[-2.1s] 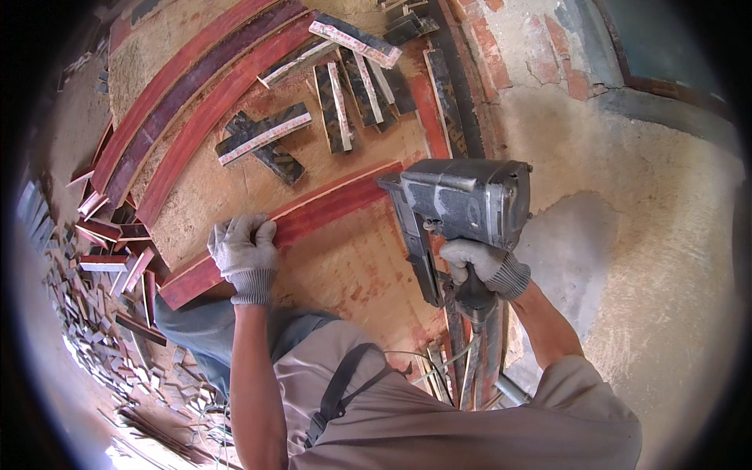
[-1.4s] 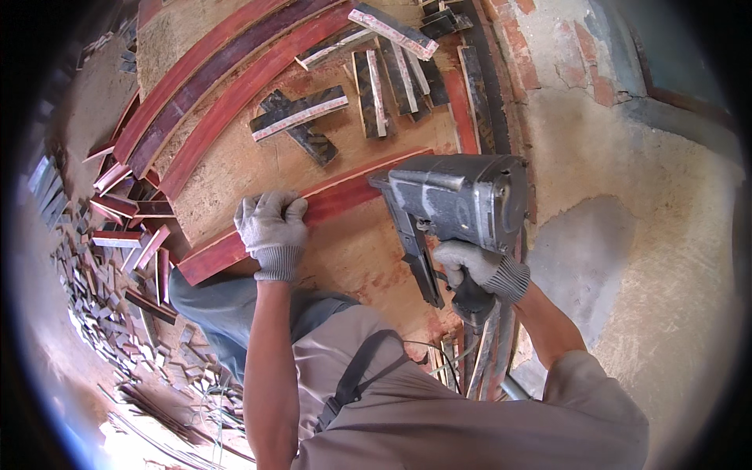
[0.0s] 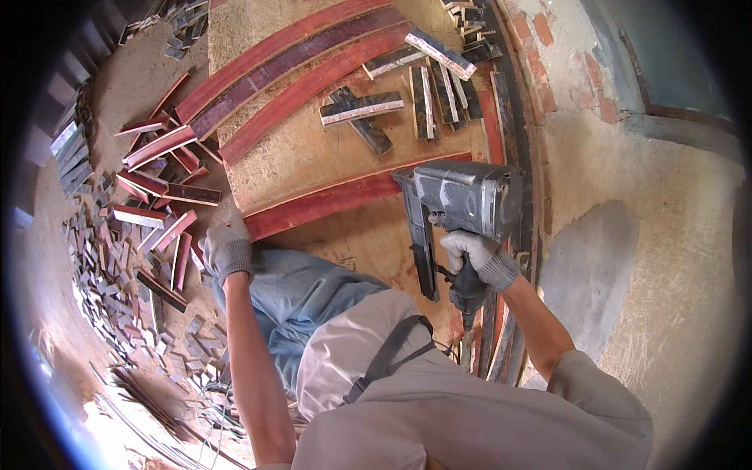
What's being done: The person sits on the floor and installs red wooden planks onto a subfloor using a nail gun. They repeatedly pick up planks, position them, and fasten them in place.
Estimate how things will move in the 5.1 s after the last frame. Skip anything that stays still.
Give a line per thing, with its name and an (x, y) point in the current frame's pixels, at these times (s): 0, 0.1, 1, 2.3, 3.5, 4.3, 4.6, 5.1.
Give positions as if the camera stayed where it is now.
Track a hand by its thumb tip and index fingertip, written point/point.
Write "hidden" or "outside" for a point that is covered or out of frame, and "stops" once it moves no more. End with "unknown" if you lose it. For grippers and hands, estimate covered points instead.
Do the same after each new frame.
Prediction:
grey pneumatic nail gun: (458, 215) (461, 216) (433, 239) (389, 245) (390, 266) stops
joined pair of red planks: (350, 193) (349, 191) (386, 188) (406, 178) (162, 159) stops
long red wooden plank: (305, 85) (305, 85) (305, 85) (305, 85) (305, 85) (313, 102) (299, 121) (285, 162)
long red and purple plank: (288, 61) (288, 61) (288, 61) (288, 61) (288, 61) (294, 63) (294, 61) (398, 73)
left hand: (238, 212)/(226, 227) (246, 210)/(238, 218) (311, 244)/(289, 221) (303, 221)/(300, 219) (224, 173)/(203, 169) (247, 161)/(232, 153) (241, 186)/(237, 178) (194, 247)/(188, 237)
right hand: (445, 239)/(448, 256) (447, 242)/(452, 258) (413, 265)/(416, 280) (374, 279)/(389, 293) (388, 130)/(387, 121) (344, 54)/(337, 36) (346, 35)/(342, 32) (464, 175)/(473, 135)

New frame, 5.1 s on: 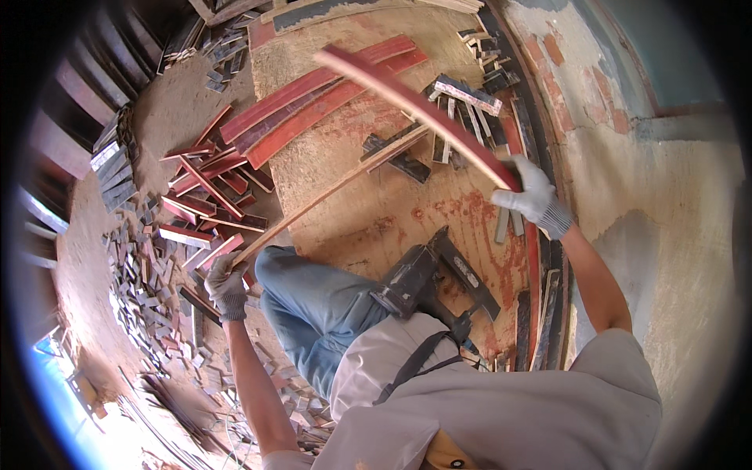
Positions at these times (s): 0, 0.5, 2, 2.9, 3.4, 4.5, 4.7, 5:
long red wooden plank: (331, 190) (383, 219) hidden (389, 218) (385, 204) stops
long red and purple plank: (425, 110) (457, 205) (422, 222) (393, 229) (389, 217) stops
left hand: (246, 264)/(240, 254) (297, 235)/(297, 221) (286, 233)/(278, 221) (290, 234)/(280, 232) (273, 237)/(263, 230) (263, 245)/(253, 239) stops
right hand: (490, 197)/(496, 160) (500, 225)/(506, 192) (462, 232)/(461, 200) (457, 224)/(472, 195) (490, 191)/(490, 188) (482, 191)/(485, 185) stops

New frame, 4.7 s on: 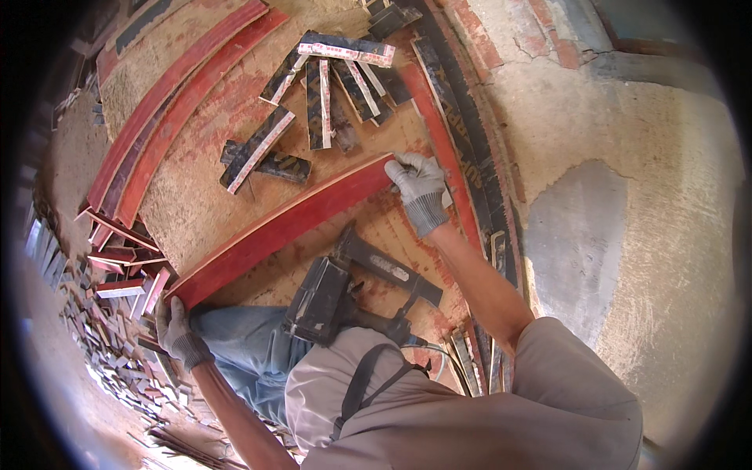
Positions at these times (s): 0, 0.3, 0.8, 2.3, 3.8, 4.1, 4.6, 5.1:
grey pneumatic nail gun: (344, 295) (344, 295) (344, 295) (344, 295) (460, 184) (434, 192) (421, 204) (421, 211)
long red and purple plank: (282, 226) (280, 228) (278, 228) (283, 230) (283, 234) (278, 236) stops
left hand: (172, 299)/(163, 293) (173, 297)/(164, 294) (314, 225)/(294, 190) (324, 190)/(318, 187) (325, 188)/(319, 187) (325, 187)/(318, 187) (316, 188)/(311, 186) (243, 230)/(229, 231)
right hand: (388, 163)/(392, 156) (386, 160)/(391, 158) (384, 159)/(391, 156) (354, 322)/(378, 264) (454, 213)/(452, 217) (428, 225)/(442, 247) (416, 239)/(432, 258) (411, 238)/(421, 254)

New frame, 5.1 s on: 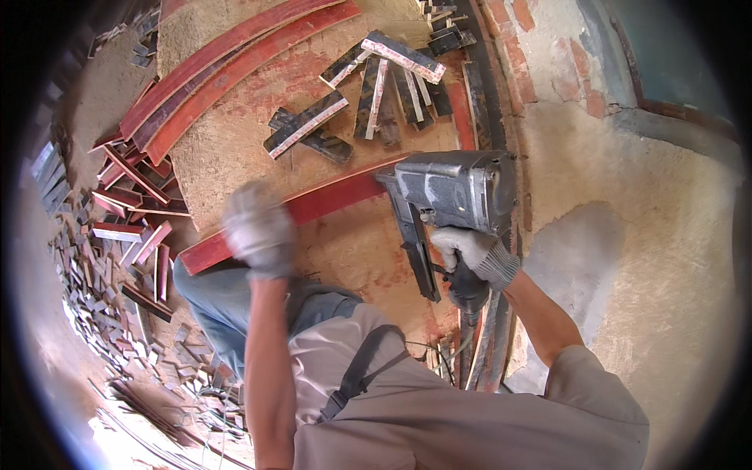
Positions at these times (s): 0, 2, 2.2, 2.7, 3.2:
grey pneumatic nail gun: (447, 211) (430, 231) (410, 236) (400, 242) (381, 247)
long red and purple plank: (301, 208) (347, 194) (346, 195) (342, 193) (343, 188)
left hand: (274, 194)/(259, 191) (240, 229)/(238, 227) (242, 229)/(242, 228) (251, 231)/(254, 227) (275, 235)/(271, 226)
right hand: (431, 235)/(437, 252) (411, 257)/(416, 270) (388, 264)/(398, 277) (380, 278)/(385, 281) (361, 281)/(366, 281)

